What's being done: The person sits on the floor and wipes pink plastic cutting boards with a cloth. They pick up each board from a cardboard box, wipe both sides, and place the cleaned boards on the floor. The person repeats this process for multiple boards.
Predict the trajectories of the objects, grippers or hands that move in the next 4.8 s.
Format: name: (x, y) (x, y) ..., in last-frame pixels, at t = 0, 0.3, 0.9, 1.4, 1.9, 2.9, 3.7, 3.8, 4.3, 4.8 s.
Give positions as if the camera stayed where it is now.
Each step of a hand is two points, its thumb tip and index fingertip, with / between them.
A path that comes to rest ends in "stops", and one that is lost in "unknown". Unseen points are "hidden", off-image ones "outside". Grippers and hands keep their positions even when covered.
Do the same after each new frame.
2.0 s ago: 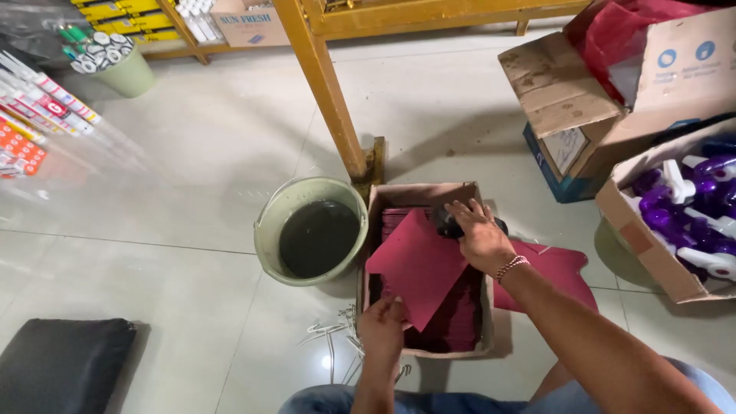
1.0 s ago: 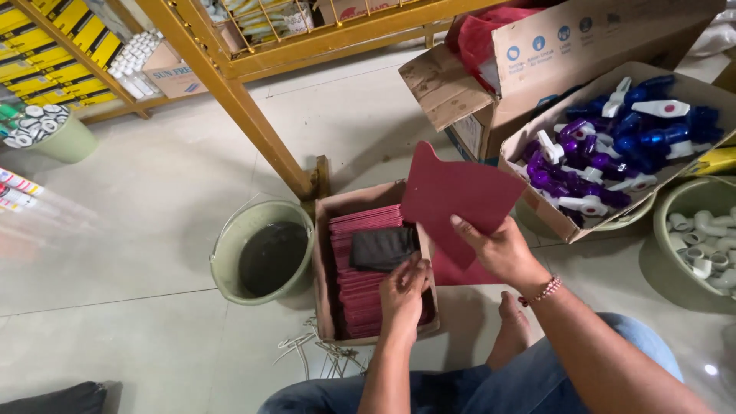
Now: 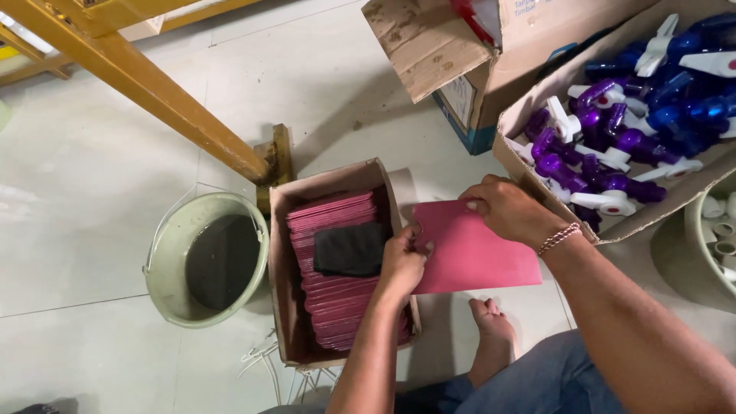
pink plastic cutting board: (474, 247) (471, 246) (473, 247) (468, 243) (472, 247) (446, 257) stops
pink plastic cutting board: hidden hidden hidden hidden hidden (331, 204) (331, 248) (329, 249) (327, 253) (331, 246)
dark gray and green cloth: (350, 250) (350, 250) (350, 250) (350, 250) (350, 250) (350, 248) (366, 212) (353, 213) (352, 212) (362, 238)
left hand: (439, 244)/(436, 235) (434, 240)/(434, 233) (429, 238)/(429, 233) (438, 246)/(430, 221) (469, 263)/(466, 223) (315, 215)/(307, 198) (334, 304)/(333, 276) (343, 303)/(333, 276) stops
right hand: (469, 202)/(463, 201) (470, 202)/(464, 203) (475, 206)/(466, 205) (485, 205)/(463, 196) (488, 215)/(458, 164) (361, 278)/(345, 249) (359, 230)/(367, 202) (370, 233)/(347, 198) (370, 229)/(336, 206) (372, 257)/(339, 244)

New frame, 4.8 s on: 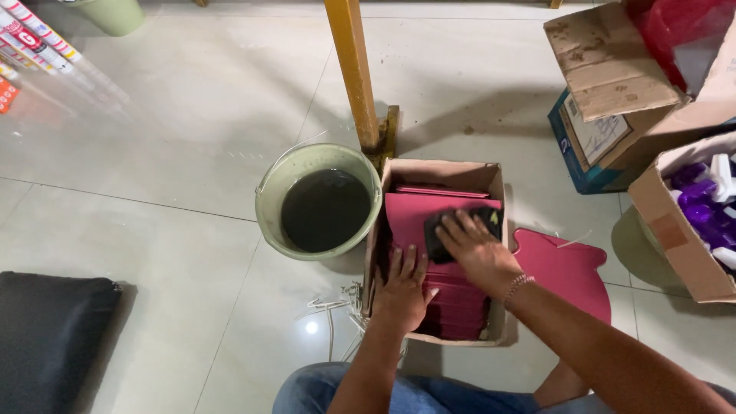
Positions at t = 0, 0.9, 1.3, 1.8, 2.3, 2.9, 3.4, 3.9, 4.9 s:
pink plastic cutting board: (435, 230) (436, 231) (437, 231) (435, 232) (436, 231) (439, 229) (438, 229) (436, 228) (426, 243)
dark gray and green cloth: (458, 233) (474, 255) (479, 254) (484, 242) (488, 221) (468, 261) (470, 223) (467, 232) (493, 244)
left hand: (437, 285)/(425, 254) (431, 282)/(423, 256) (431, 282)/(423, 255) (431, 285)/(423, 255) (432, 283)/(423, 256) (433, 282)/(425, 254) (432, 282)/(424, 254) (411, 263)/(394, 237) (388, 242)/(380, 238)
right hand: (464, 255)/(436, 232) (479, 269)/(458, 269) (474, 272)/(470, 269) (489, 259)/(483, 259) (503, 228)/(474, 214) (479, 267)/(466, 272) (484, 233)/(459, 220) (482, 256)/(458, 226) (475, 245)/(486, 235)

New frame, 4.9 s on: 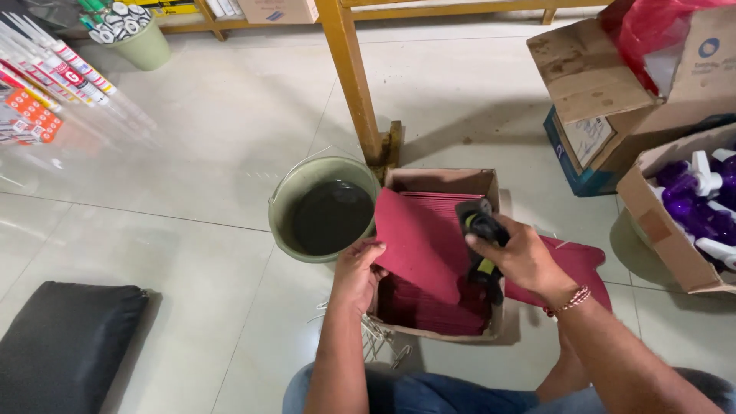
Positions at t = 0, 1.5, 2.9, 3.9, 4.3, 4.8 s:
pink plastic cutting board: (423, 244) (477, 320) (484, 318) (485, 312) (484, 304) (476, 293)
dark gray and green cloth: (483, 241) (481, 299) (477, 284) (477, 292) (469, 313) (467, 315)
left hand: (388, 243)/(381, 241) (422, 305)/(435, 281) (420, 313)/(443, 299) (416, 308)/(439, 299) (423, 300)/(434, 287) (418, 296)/(425, 283)
right hand: (466, 242)/(478, 233) (518, 321)/(454, 283) (483, 300)/(443, 284) (487, 321)/(438, 294) (466, 350)/(430, 329) (479, 349)/(427, 338)

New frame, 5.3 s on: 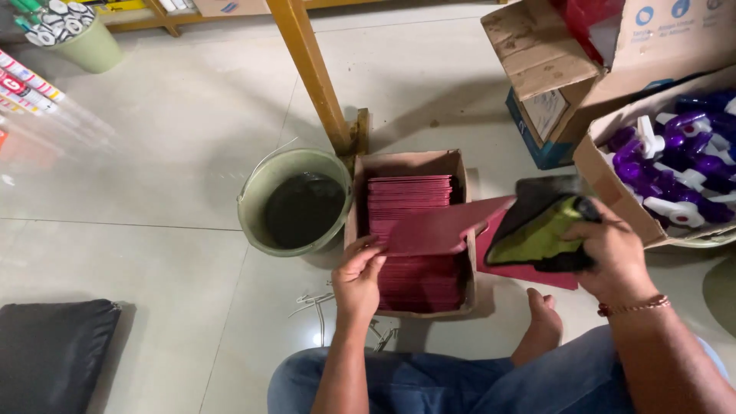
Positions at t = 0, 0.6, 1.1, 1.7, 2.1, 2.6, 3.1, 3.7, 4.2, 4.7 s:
pink plastic cutting board: (437, 230) (469, 271) (464, 276) (462, 275) (468, 270) (463, 275) (464, 272) (465, 269) (461, 279) (434, 259)
dark gray and green cloth: (541, 225) (472, 257) (472, 272) (457, 271) (441, 285) (465, 265) (462, 264) (458, 266) (480, 280) (486, 283)
left hand: (383, 255)/(385, 244) (418, 273)/(414, 257) (409, 272)/(415, 262) (408, 274)/(414, 264) (395, 256)/(404, 263) (385, 241)/(426, 259) (385, 246)/(416, 259) (419, 276)/(422, 253) (405, 278)/(401, 252) (380, 270)/(373, 240)
right hand: (562, 262)/(562, 240) (487, 273)/(452, 246) (481, 295)/(448, 266) (427, 300)/(418, 271) (409, 316)/(398, 287) (430, 277)/(430, 252) (429, 273)/(427, 253) (425, 279)/(416, 255) (449, 303)/(436, 277) (504, 320)/(453, 277)

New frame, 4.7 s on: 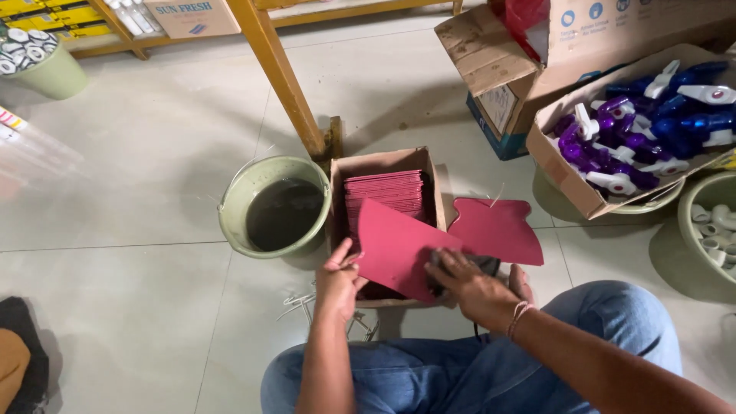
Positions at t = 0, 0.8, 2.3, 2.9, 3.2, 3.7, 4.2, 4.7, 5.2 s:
pink plastic cutting board: (408, 251) (478, 214) (507, 176) (501, 213) (504, 217) (506, 218) (503, 217) (502, 223) (500, 229)
dark gray and green cloth: (460, 271) (428, 279) stops
left hand: (358, 267)/(349, 240) (433, 206)/(417, 223) (465, 170)/(457, 166) (469, 194)/(461, 192) (470, 198)/(463, 196) (472, 204)/(466, 202) (467, 201)/(462, 200) (461, 209)/(456, 206) (468, 219)/(453, 195)
right hand: (477, 299)/(427, 265) (539, 214)/(534, 213) (541, 188)/(582, 131) (510, 190)/(505, 181) (507, 189)/(505, 182) (511, 186)/(502, 182) (509, 181)/(497, 182) (510, 190)/(498, 185) (502, 209)/(491, 197)

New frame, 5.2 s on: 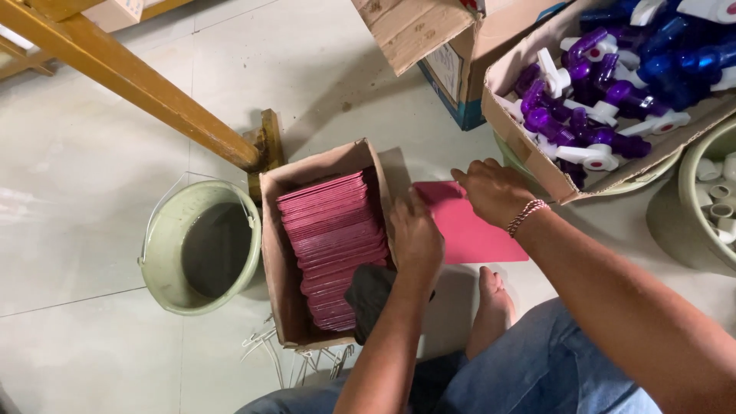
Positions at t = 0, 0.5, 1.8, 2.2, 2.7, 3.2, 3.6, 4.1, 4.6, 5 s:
pink plastic cutting board: hidden hidden (332, 181) (322, 186) (317, 232) (330, 225) (338, 217) (338, 213) (338, 211) (347, 213)
dark gray and green cloth: (375, 297) (375, 297) (306, 331) (341, 333) (303, 368) (278, 311) (275, 262) (288, 262) (260, 248) (236, 223)
left hand: (429, 218)/(408, 191) (469, 232)/(456, 188) (319, 190)/(307, 169) (300, 217)/(304, 195) (309, 273)/(279, 265) (329, 259)/(292, 251) (328, 263)/(312, 247) (326, 260)/(313, 248) (333, 257)/(321, 252) (335, 258)/(321, 250)
right hand: (471, 195)/(457, 182) (484, 194)/(462, 158) (371, 295)/(370, 282) (372, 324)/(363, 304) (368, 306)/(359, 275) (361, 246)/(376, 227) (344, 265)/(322, 240) (378, 268)/(344, 251) (351, 247)/(315, 235) (314, 228)/(284, 212)

